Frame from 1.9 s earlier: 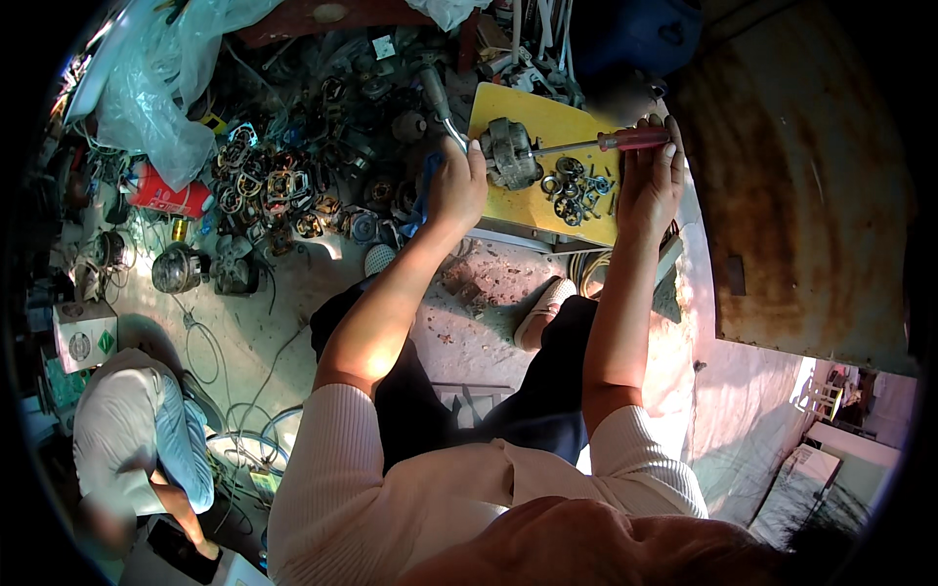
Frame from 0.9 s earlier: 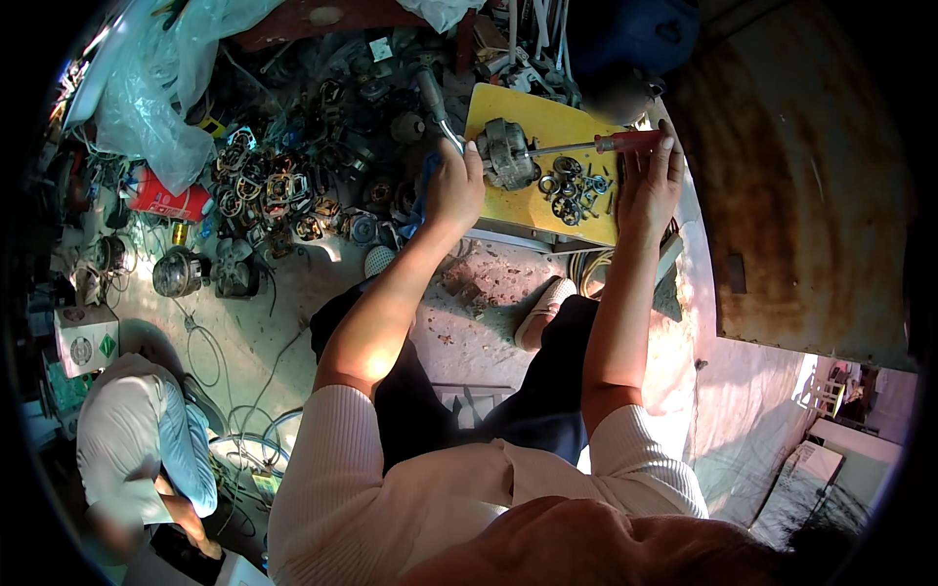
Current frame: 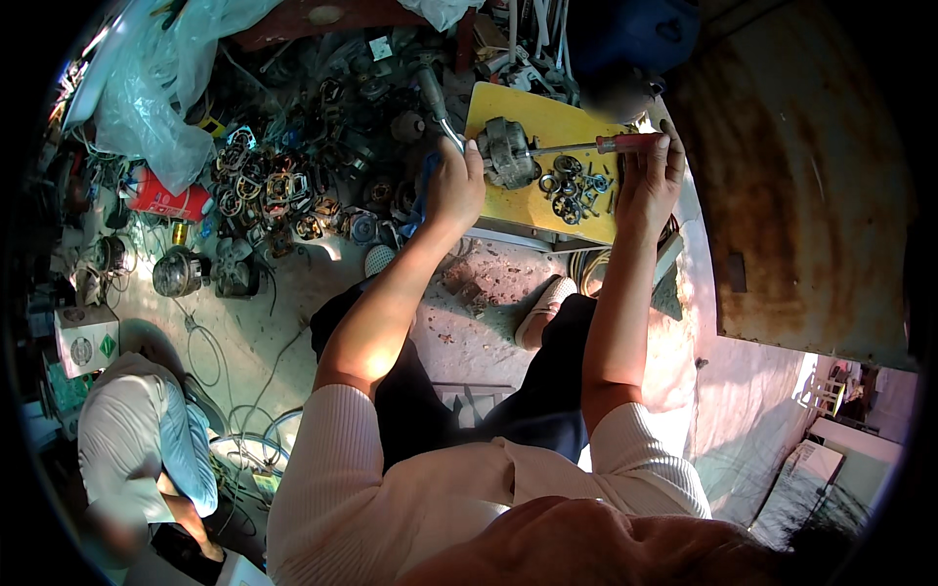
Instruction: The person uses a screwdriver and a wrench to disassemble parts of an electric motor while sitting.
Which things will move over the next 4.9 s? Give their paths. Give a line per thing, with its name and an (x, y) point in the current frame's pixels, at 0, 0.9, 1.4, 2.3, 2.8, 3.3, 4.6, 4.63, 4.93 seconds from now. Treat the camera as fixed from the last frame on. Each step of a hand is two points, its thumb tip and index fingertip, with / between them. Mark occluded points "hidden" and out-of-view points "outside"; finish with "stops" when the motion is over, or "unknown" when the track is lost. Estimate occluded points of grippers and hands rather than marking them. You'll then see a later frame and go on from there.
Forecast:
red-handled screwdriver: (602, 144) (602, 140) (603, 141) (603, 141) (605, 144) (604, 140) (552, 171) (552, 171) (559, 179)
small motor bolt: hidden hidden hidden hidden hidden hidden (530, 157) (532, 157) (565, 159)
right hand: (665, 140)/(666, 121) (663, 140)/(663, 118) (670, 141)/(666, 119) (663, 140)/(666, 120) (663, 141)/(668, 121) (650, 138)/(670, 118) (530, 155)/(541, 154) (532, 155)/(542, 152) (571, 165)/(577, 162)

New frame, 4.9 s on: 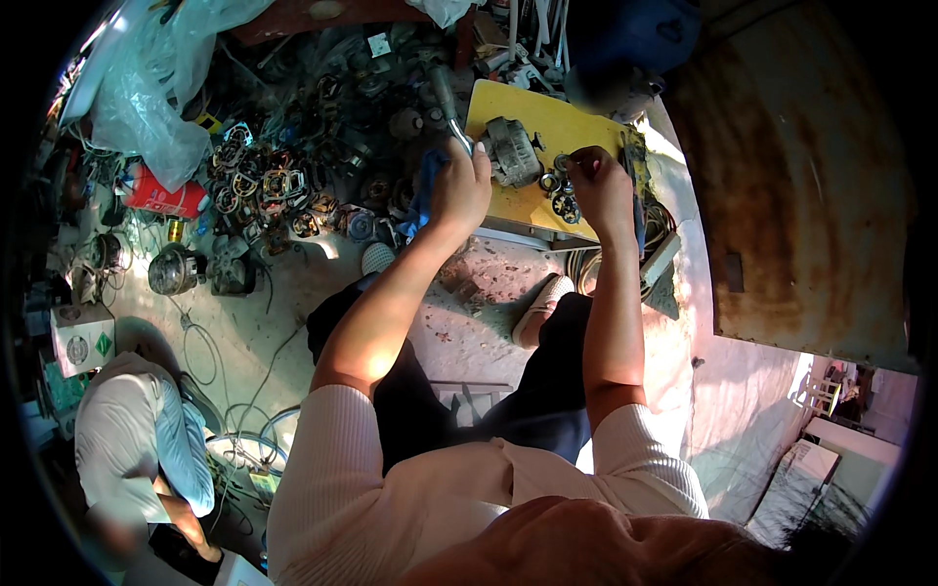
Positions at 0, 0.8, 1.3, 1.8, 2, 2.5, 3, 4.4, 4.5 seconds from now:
ratchet wrench with dark grip: (450, 114) (439, 127) (420, 124) (427, 132) (427, 134) (414, 120) (457, 100) (430, 129) (429, 130)
red-handled screwdriver: (560, 178) (577, 200) (564, 205) (558, 204) (566, 205) hidden hidden (549, 144) (549, 145)
left hand: (482, 147)/(466, 147) (466, 152)/(456, 156) (445, 147)/(444, 148) (445, 146)/(460, 151) (446, 144)/(464, 152) (440, 137)/(450, 141) (484, 141)/(479, 144) (444, 147)/(451, 156) (443, 147)/(451, 156)
right hand: (572, 164)/(578, 160) (511, 180)/(499, 162) (495, 186)/(486, 170) (489, 187)/(479, 173) (496, 182)/(491, 169) (474, 192)/(480, 175) (571, 160)/(572, 157) (517, 142)/(536, 146) (518, 150)/(534, 143)

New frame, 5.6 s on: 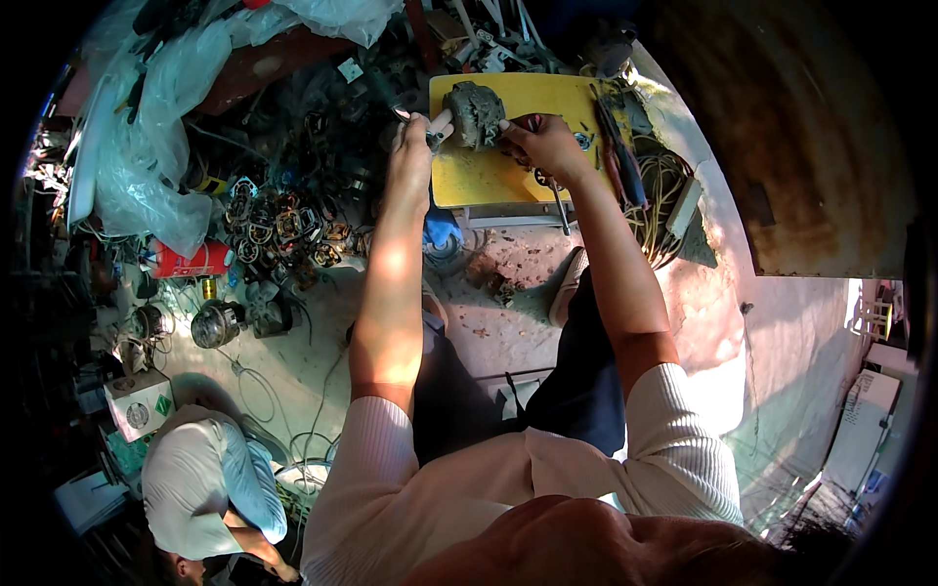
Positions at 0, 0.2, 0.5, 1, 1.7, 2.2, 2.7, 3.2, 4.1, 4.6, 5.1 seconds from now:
ratchet wrench with dark grip: (402, 116) (408, 115) (391, 108) (379, 122) (428, 137) (433, 173) (433, 193) (435, 193) (430, 186) (436, 195) (448, 206)
red-handled screwdriver: (548, 173) (549, 175) (551, 181) (530, 142) (519, 153) (563, 169) (585, 138) (568, 138) stops
left hand: (419, 114)/(433, 117) (424, 112)/(439, 111) (412, 116)/(422, 112) (433, 142)/(418, 130) (446, 159)/(441, 142) (451, 162)/(448, 146) (446, 166)/(447, 153) (447, 167)/(445, 153) (448, 164)/(446, 138) (449, 168)/(447, 139) (441, 167)/(448, 136)
right hand: (499, 128)/(506, 138) (502, 134)/(507, 142) (500, 147)/(512, 147) (501, 149)/(513, 149) (495, 158)/(506, 157) (603, 99)/(572, 120) (633, 114)/(606, 134) (617, 117)/(592, 136) (605, 129)/(591, 145) (604, 123)/(586, 141) (603, 122)/(586, 142)

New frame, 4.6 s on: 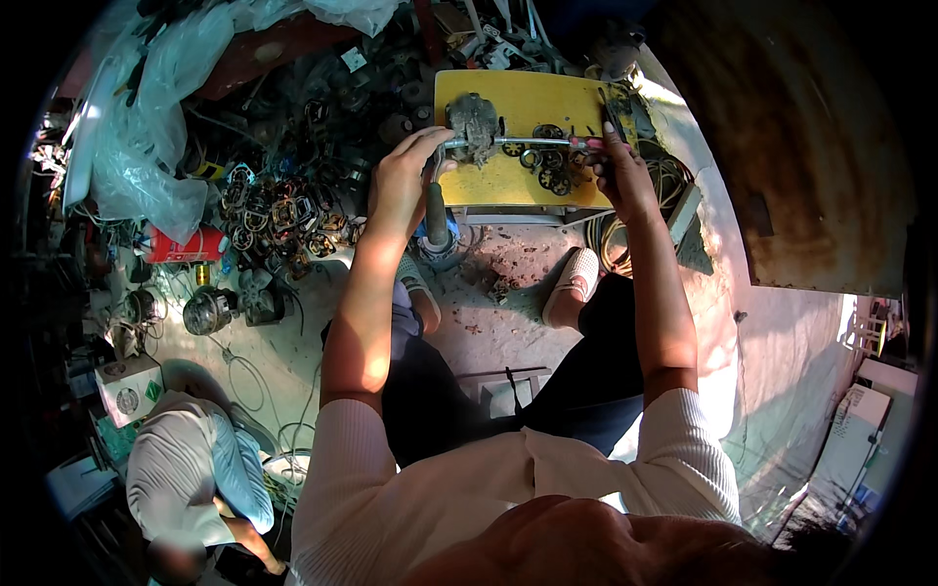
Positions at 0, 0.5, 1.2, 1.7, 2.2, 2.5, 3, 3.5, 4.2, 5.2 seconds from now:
ratchet wrench with dark grip: (435, 190) (447, 202) (430, 178) (433, 171) (432, 151) (430, 151) (429, 138) (429, 135) (419, 125) (413, 108)
red-handled screwdriver: (575, 142) (573, 141) (569, 132) (570, 128) (576, 132) (575, 136) (575, 131) (574, 130) (568, 128) (594, 120)
left hand: (450, 164)/(449, 134) (442, 162)/(451, 132) (449, 156)/(446, 126) (455, 151)/(451, 124) (452, 150)/(439, 130) (455, 151)/(441, 136) (456, 149)/(443, 136) (455, 147)/(442, 135) (452, 144)/(434, 132) (423, 117)/(433, 131)
right hand: (610, 126)/(591, 143) (609, 125)/(590, 144) (606, 119)/(588, 131) (601, 114)/(589, 130) (619, 123)/(606, 127) (622, 132)/(612, 128) (623, 133)/(619, 121) (622, 131)/(623, 117) (614, 129)/(613, 114) (639, 120)/(632, 111)

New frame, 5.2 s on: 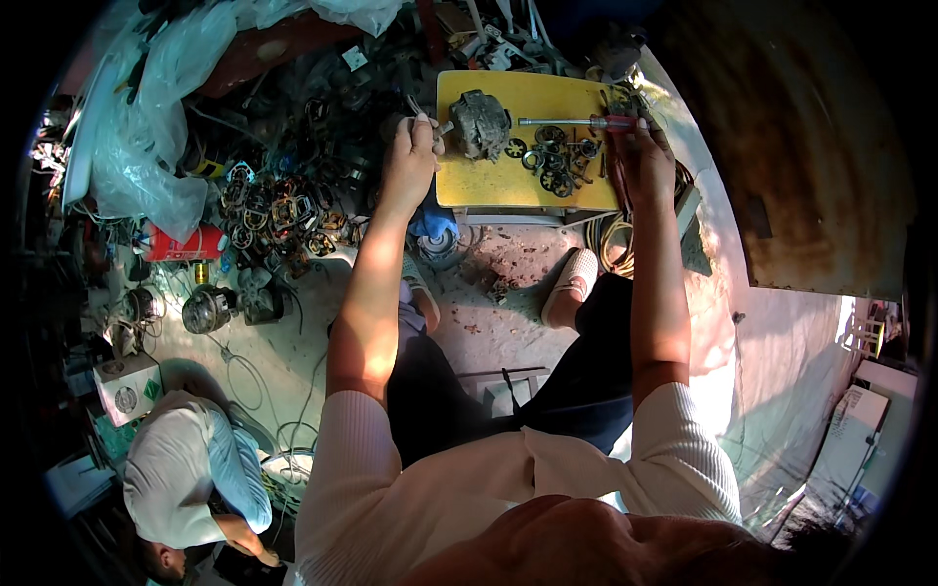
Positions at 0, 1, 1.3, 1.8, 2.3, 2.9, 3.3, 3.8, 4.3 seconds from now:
grey electric motor: (479, 125) (479, 125) (476, 121) (473, 122) (465, 142) (464, 141) (468, 151) (482, 171) (469, 278)
ratchet wrench with dark grip: (415, 108) (556, 164) (622, 123) (582, 124) stops
red-handled screwdriver: (595, 122) (572, 139) stops
dark blue-handled screwdriver: hidden (628, 166) (628, 166) (628, 166) (628, 166) (623, 158) (625, 141) (530, 187) (504, 273)
left hand: (425, 117)/(435, 131) (514, 181)/(500, 156) (494, 147)/(447, 90) (491, 150)/(451, 99) (469, 128)/(440, 125) (470, 134)/(444, 133) (476, 146)/(450, 149) (491, 189)/(469, 159) (472, 295)/(471, 259)
right hand: (639, 122)/(633, 113) (587, 128)/(570, 139) (654, 123)/(636, 123) (607, 133)/(613, 131) (623, 163)/(637, 165) (618, 153)/(640, 166) (611, 141)/(624, 148) (509, 196)/(502, 201) (496, 294)/(502, 276)

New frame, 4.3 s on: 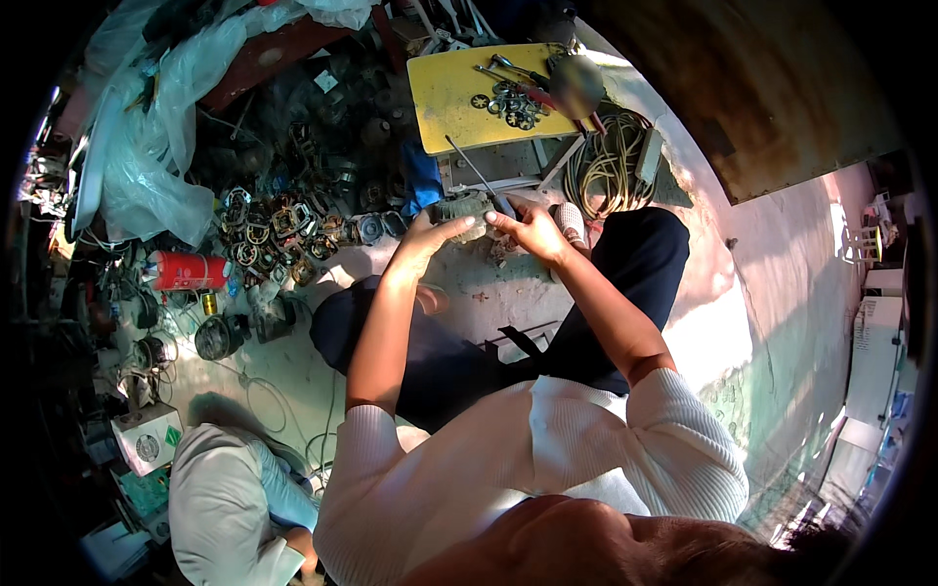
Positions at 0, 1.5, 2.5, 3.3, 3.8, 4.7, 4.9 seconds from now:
grey electric motor: (463, 214) (439, 219) (437, 221) (446, 222) (441, 223) (448, 198) (442, 199)
dark blue-handled screwdriver: (491, 192) (495, 242) (513, 250) (510, 255) (533, 212) (458, 111) (458, 111)
left hand: (468, 221)/(462, 201) (457, 226)/(421, 216) (455, 226)/(431, 215) (431, 211)/(449, 217) (425, 211)/(442, 213) (425, 197)/(448, 199) (421, 198)/(445, 203)
right hand: (490, 216)/(492, 208) (503, 257)/(502, 240) (524, 258)/(519, 239) (517, 265)/(513, 245) (540, 234)/(539, 205) (549, 91)/(557, 86) (544, 95)/(550, 93)

